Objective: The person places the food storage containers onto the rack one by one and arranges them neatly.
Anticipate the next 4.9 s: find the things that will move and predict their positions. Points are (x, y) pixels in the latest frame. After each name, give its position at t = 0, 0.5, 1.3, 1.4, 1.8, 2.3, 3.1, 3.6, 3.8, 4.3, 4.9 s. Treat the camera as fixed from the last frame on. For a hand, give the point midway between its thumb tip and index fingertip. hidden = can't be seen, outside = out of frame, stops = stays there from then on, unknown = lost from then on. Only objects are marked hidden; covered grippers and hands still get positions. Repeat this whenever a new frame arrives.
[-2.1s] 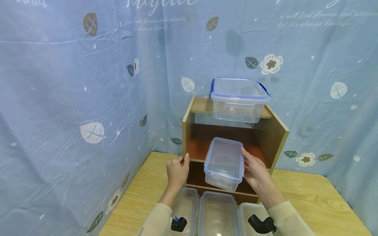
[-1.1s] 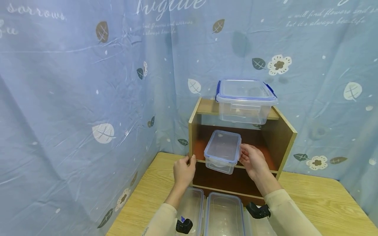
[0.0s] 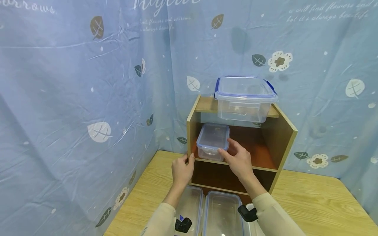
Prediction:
right hand: (224, 144) (223, 140) (221, 137) (221, 136) (220, 138) (230, 147) (250, 156) (258, 165) (261, 168) (272, 182) (273, 192)

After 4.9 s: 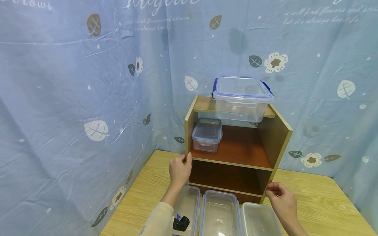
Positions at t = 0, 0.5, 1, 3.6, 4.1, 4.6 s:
right hand: (269, 190) (276, 199) (275, 216) (277, 235) unknown

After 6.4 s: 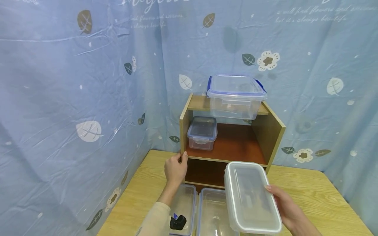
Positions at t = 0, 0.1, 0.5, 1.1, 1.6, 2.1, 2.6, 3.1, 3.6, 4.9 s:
clear container with white-rimmed lid: hidden hidden hidden (245, 174) (242, 166) (241, 159) (243, 154) (243, 154) (235, 155) (239, 144)

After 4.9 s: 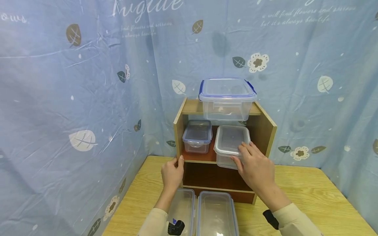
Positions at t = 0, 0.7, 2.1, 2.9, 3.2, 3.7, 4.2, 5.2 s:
clear container with white-rimmed lid: (232, 146) (235, 140) (239, 137) stops
right hand: (236, 153) (241, 147) (244, 146) (244, 147) (244, 150) (247, 155) (247, 164) (242, 183)

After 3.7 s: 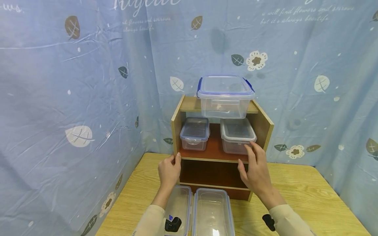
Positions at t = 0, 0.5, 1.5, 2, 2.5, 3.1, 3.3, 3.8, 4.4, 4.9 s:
right hand: (244, 153) (244, 162) (239, 180) (233, 195) (229, 201) (227, 205) (228, 209) stops

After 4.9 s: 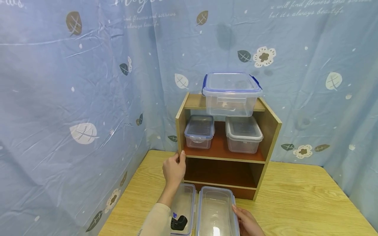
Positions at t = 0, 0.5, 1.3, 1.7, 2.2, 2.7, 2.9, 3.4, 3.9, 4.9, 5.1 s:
long clear container with blue-rimmed lid: (217, 214) (219, 214) (219, 209) (216, 207) (214, 203) (210, 197) (211, 194) (209, 187) (209, 182) (206, 175) (206, 175)
right hand: (231, 211) (233, 211) (234, 201) (231, 197) (229, 193) (228, 187) (228, 185) (228, 179) (229, 175) (229, 173) (223, 182)

